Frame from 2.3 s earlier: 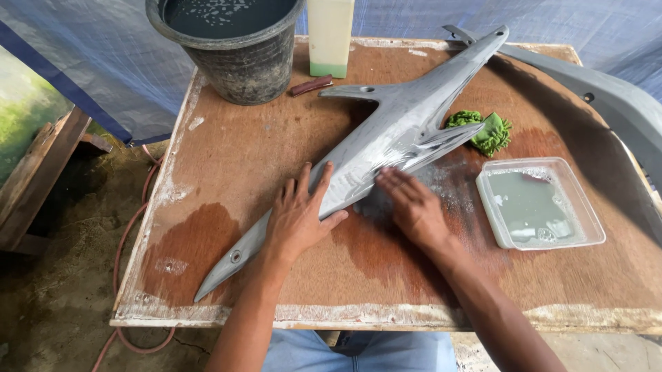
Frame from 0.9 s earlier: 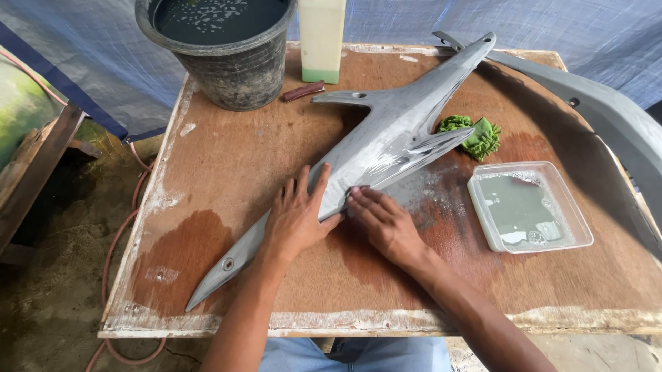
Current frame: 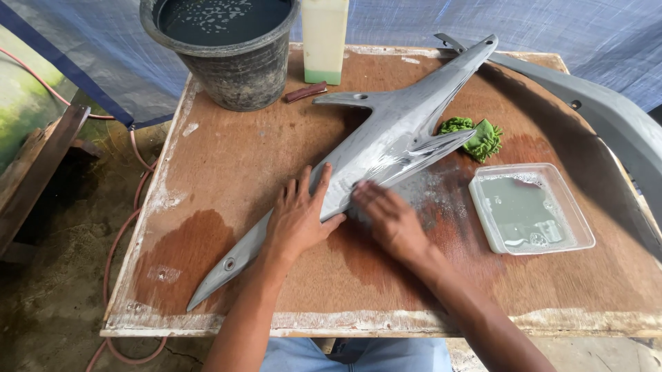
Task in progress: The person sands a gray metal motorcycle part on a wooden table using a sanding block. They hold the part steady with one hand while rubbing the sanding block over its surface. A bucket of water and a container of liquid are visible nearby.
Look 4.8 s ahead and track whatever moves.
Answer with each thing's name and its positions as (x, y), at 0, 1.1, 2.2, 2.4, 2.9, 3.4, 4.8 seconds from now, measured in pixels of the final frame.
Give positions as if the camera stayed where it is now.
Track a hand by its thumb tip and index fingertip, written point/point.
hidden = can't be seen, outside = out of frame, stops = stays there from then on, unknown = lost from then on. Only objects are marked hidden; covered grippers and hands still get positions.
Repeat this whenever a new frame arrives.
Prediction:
right hand: (372, 205)/(355, 193) (493, 201)/(483, 193) (447, 172)/(435, 169) (377, 196)/(359, 190) (371, 201)/(353, 191) (359, 207)/(344, 197) (366, 205)/(345, 197)

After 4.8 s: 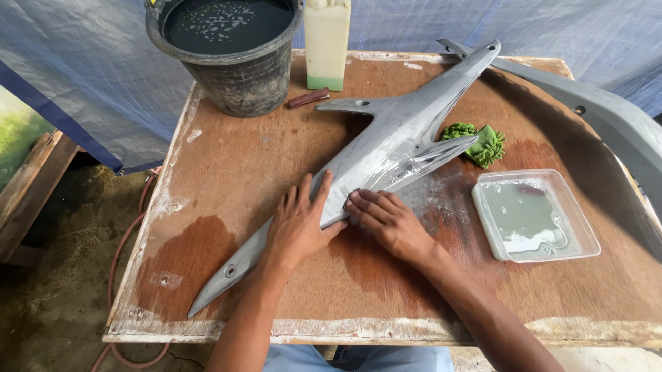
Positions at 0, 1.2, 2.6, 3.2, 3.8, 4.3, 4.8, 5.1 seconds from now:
small dark sanding block: (352, 195) (397, 162) (400, 154) (385, 170) (358, 195) (360, 195) (353, 198) (360, 192)
right hand: (368, 209)/(347, 201) (407, 178)/(387, 164) (416, 167)/(392, 156) (403, 182)/(379, 172) (371, 206)/(356, 200) (375, 208)/(358, 201) (368, 210)/(351, 201) (374, 206)/(354, 195)

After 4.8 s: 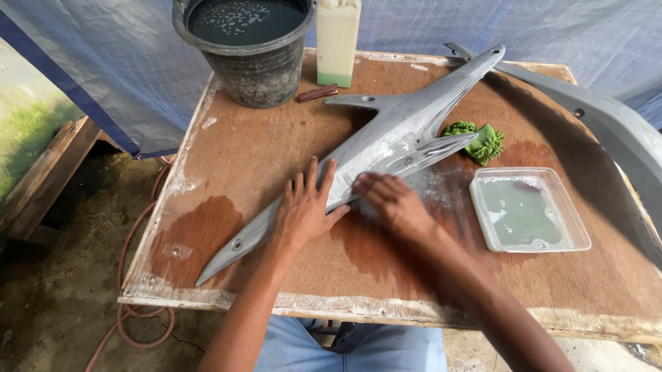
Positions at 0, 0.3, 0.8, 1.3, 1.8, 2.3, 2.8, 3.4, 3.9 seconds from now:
small dark sanding block: (359, 181) (366, 176) (350, 184) (350, 184) (352, 180) (384, 164) (392, 160) (352, 190) (349, 192)
right hand: (372, 193)/(357, 184) (378, 190)/(360, 179) (366, 201)/(349, 186) (361, 195)/(349, 187) (363, 194)/(344, 184) (400, 166)/(377, 161) (398, 180)/(381, 165) (364, 201)/(349, 190) (363, 207)/(343, 194)

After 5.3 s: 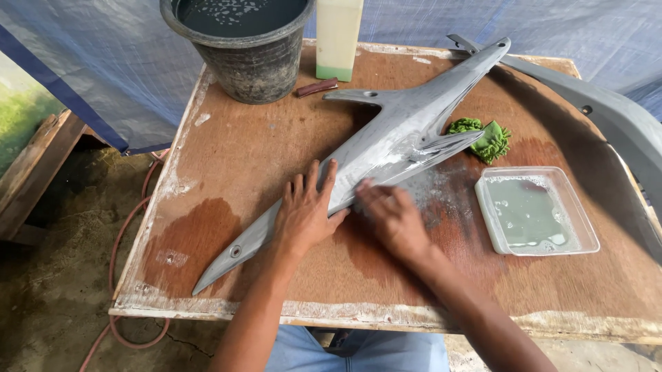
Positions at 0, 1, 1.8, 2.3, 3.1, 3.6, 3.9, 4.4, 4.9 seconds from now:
small dark sanding block: (363, 186) (361, 187) (407, 161) (405, 166) (355, 194) (375, 179) (345, 199) (351, 198) (364, 196)
right hand: (379, 208)/(363, 193) (367, 203)/(353, 189) (409, 184)/(392, 165) (411, 192)/(394, 170) (371, 209)/(352, 199) (387, 202)/(369, 186) (362, 214)/(341, 203) (371, 214)/(348, 202) (374, 212)/(361, 199)

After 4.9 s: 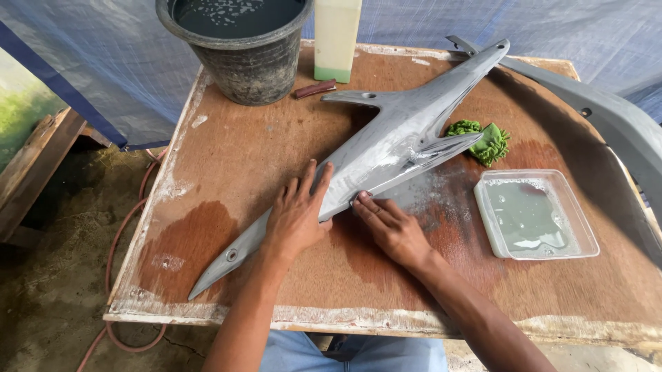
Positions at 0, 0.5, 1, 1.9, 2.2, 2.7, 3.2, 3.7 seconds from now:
small dark sanding block: (361, 196) (368, 198) (386, 185) (372, 189) (411, 166) (412, 157) stops
left hand: (326, 220)/(328, 164) (325, 220)/(328, 163) (325, 221)/(329, 164) (325, 221)/(329, 163) (331, 216)/(318, 161) (334, 212)/(315, 164) (339, 213)/(315, 163) (344, 211)/(320, 161)
right hand: (371, 213)/(358, 199) (372, 198)/(369, 194) (379, 188)/(381, 182) (372, 197)/(372, 190) (411, 176)/(413, 163) (419, 173)/(406, 162) (408, 174)/(398, 162) (418, 173)/(403, 158)

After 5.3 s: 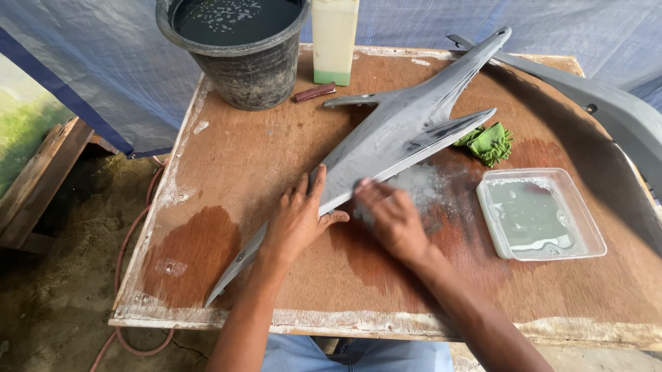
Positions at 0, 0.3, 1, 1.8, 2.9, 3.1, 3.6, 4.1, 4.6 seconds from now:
small dark sanding block: (361, 185) (413, 153) (360, 188) (404, 162) (364, 190) (411, 161) stops
right hand: (376, 195)/(362, 185) (418, 172)/(403, 158) (378, 200)/(359, 189) (408, 178)/(393, 164) (381, 205)/(363, 191) (417, 179)/(402, 163) stops

